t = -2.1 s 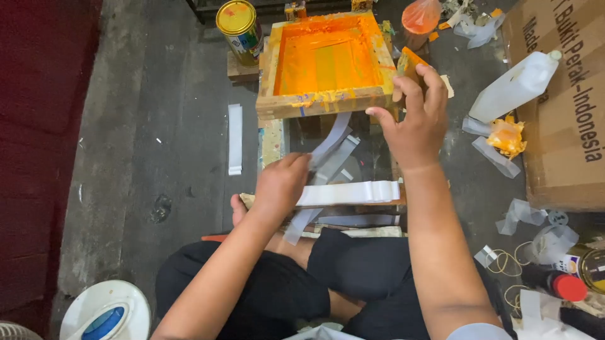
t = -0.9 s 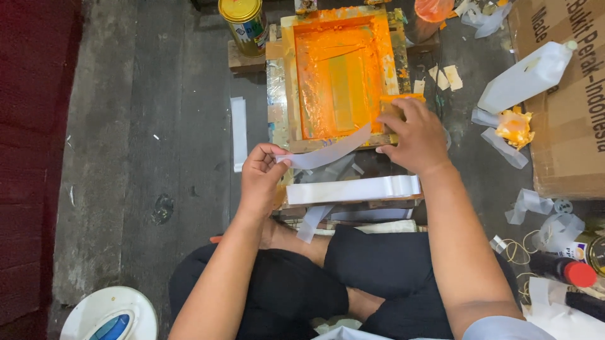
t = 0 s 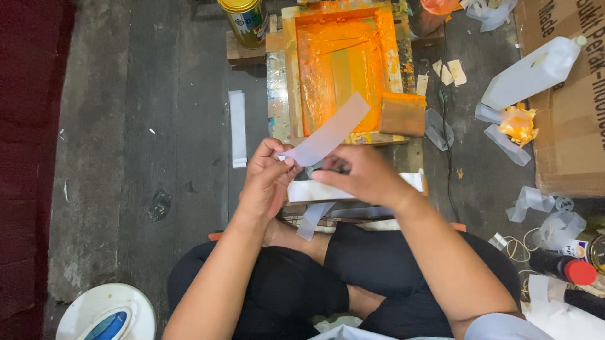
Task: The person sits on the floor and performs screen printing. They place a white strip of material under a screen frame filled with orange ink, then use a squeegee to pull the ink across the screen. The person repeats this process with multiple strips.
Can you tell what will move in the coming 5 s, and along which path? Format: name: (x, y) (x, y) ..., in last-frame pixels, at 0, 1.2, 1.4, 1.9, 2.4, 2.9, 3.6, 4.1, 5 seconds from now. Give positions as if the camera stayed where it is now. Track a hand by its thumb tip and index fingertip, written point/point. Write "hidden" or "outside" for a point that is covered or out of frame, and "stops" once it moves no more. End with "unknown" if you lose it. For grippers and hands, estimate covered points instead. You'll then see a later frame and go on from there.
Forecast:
translucent white strip: (330, 132) (341, 136) (343, 137) (342, 138) (342, 138) (340, 138) (336, 135) (337, 124) (337, 184)
left hand: (293, 159)/(280, 151) (302, 164)/(293, 158) (301, 164)/(292, 159) (298, 163)/(289, 159) (298, 163)/(288, 159) (297, 161)/(287, 158) (296, 161)/(288, 146) (296, 144)/(285, 129) (277, 202)/(284, 196)
right hand: (312, 176)/(318, 168) (326, 142)/(333, 140) (334, 137)/(341, 135) (354, 119)/(362, 118) (377, 108)/(383, 106) (383, 106)/(384, 102) (369, 123)/(372, 117) (393, 118)/(395, 111) (412, 179)/(411, 163)

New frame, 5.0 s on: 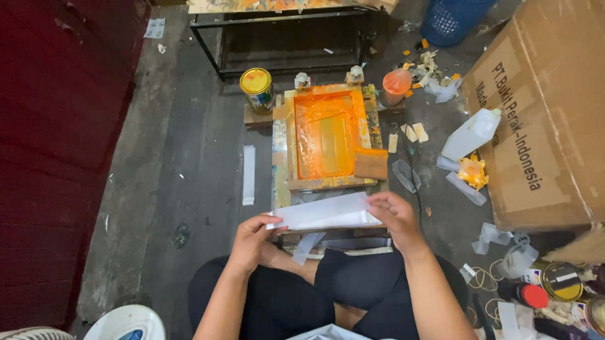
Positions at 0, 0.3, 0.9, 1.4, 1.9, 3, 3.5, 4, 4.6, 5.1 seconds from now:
translucent white strip: (319, 210) (320, 219) (318, 219) (321, 218) (322, 220) (325, 230) (321, 235) (322, 230) (263, 175) (243, 173)
left hand: (276, 224)/(281, 219) (274, 241)/(282, 225) (281, 233)/(280, 218) (286, 238)/(285, 222) (290, 240)/(288, 226) (290, 245)/(290, 230) (287, 248)/(288, 232) (286, 243)/(287, 230) (245, 201)/(246, 195) (251, 200)/(248, 194)
right hand: (370, 205)/(370, 195) (360, 218)/(363, 210) (352, 221)/(354, 210) (350, 220)/(351, 206) (289, 236)/(293, 236) (357, 226)/(357, 223) (354, 230)/(355, 225) (355, 228)/(354, 226) (282, 159)/(281, 156) (239, 153)/(243, 151)

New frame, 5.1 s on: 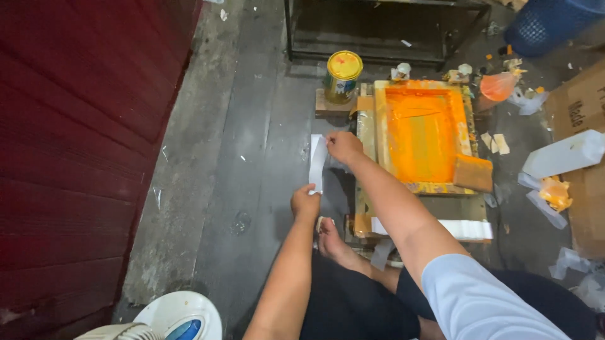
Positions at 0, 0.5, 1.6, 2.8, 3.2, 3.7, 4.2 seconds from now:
translucent white strip: (318, 164) (319, 165) (330, 173) stops
translucent white strip: hidden hidden (440, 237) (440, 237) (440, 237) (428, 233) (447, 240)
left hand: (319, 194)/(315, 186) (329, 193)/(319, 187) (394, 237)/(393, 215) (383, 238)/(386, 231) (386, 242)/(393, 237) (377, 234)/(376, 238) (389, 234)/(395, 232)
right hand: (326, 143)/(326, 141) (321, 153)/(323, 139) (494, 230)/(491, 215) (453, 239)/(445, 232) (453, 238)/(446, 232) (447, 238)/(448, 238) (468, 234)/(465, 236)

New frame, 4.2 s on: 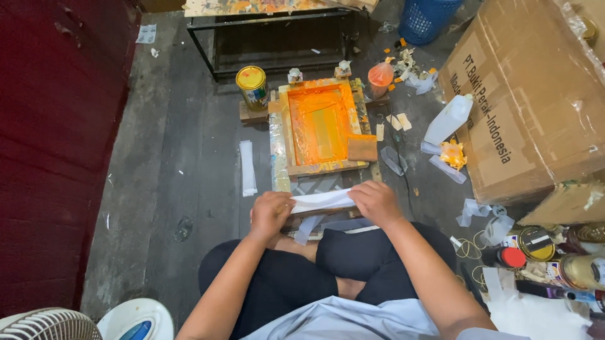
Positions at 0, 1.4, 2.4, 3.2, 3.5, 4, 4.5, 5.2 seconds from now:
translucent white strip: (322, 199) (300, 213) (316, 201) (321, 198) (321, 197) (319, 197) (318, 195) (317, 190)
left hand: (291, 207)/(294, 204) (286, 205)/(282, 196) (301, 235)/(305, 213) (292, 220)/(290, 214) (292, 218)/(289, 218) (287, 215)/(290, 211) (286, 208)/(287, 202) (285, 207)/(286, 197)
right hand: (352, 195)/(350, 197) (315, 241)/(317, 241) (317, 196)/(316, 198) (349, 181)/(349, 177) (347, 183)/(347, 178) (348, 186)/(345, 179) (346, 186)/(346, 178) (347, 181)/(354, 160)

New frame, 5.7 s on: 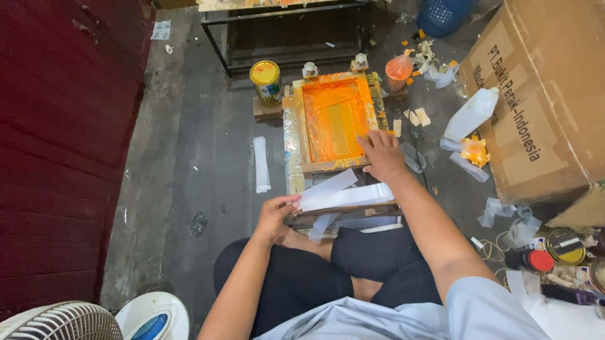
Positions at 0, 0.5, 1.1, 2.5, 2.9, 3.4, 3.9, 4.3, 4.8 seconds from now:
wooden screen frame with orange ink: (337, 121) (339, 114) (341, 90) (341, 106) (338, 122) stops
ink-stained wooden squeegee: (380, 140) (383, 127) (389, 88) (387, 117) (381, 140) (379, 141) (373, 125) (344, 114) (351, 155)
translucent white strip: (327, 187) (329, 183) (341, 138) (344, 155) hidden hidden hidden hidden hidden
left hand: (302, 203)/(301, 193) (304, 203)/(301, 193) (343, 167)/(334, 156) (310, 165)/(292, 158) (294, 172)/(296, 165) (305, 177)/(300, 166) stops
right hand: (364, 168)/(357, 139) (363, 154)/(365, 141) (369, 110)/(367, 102) (369, 144)/(367, 135) (367, 167)/(367, 143) (372, 167)/(368, 141) (367, 126)/(357, 125) (342, 121)/(330, 112) (344, 158)/(342, 156)

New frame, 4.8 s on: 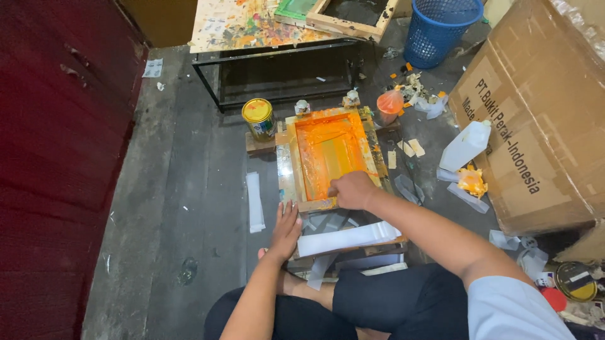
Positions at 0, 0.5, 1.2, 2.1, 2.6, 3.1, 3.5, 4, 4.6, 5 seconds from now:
ink-stained wooden squeegee: (346, 194) (333, 141) (343, 183) (333, 150) (345, 194) (336, 154) (333, 151) (349, 191) (333, 146) (339, 173)
right hand: (339, 196)/(336, 194) (330, 149)/(326, 143) (339, 196)/(335, 188) (329, 158)/(321, 146) (339, 198)/(333, 193) (334, 160)/(324, 152) (328, 158)/(321, 147) (342, 196)/(339, 194) (333, 153)/(323, 141) (333, 183)/(330, 175)

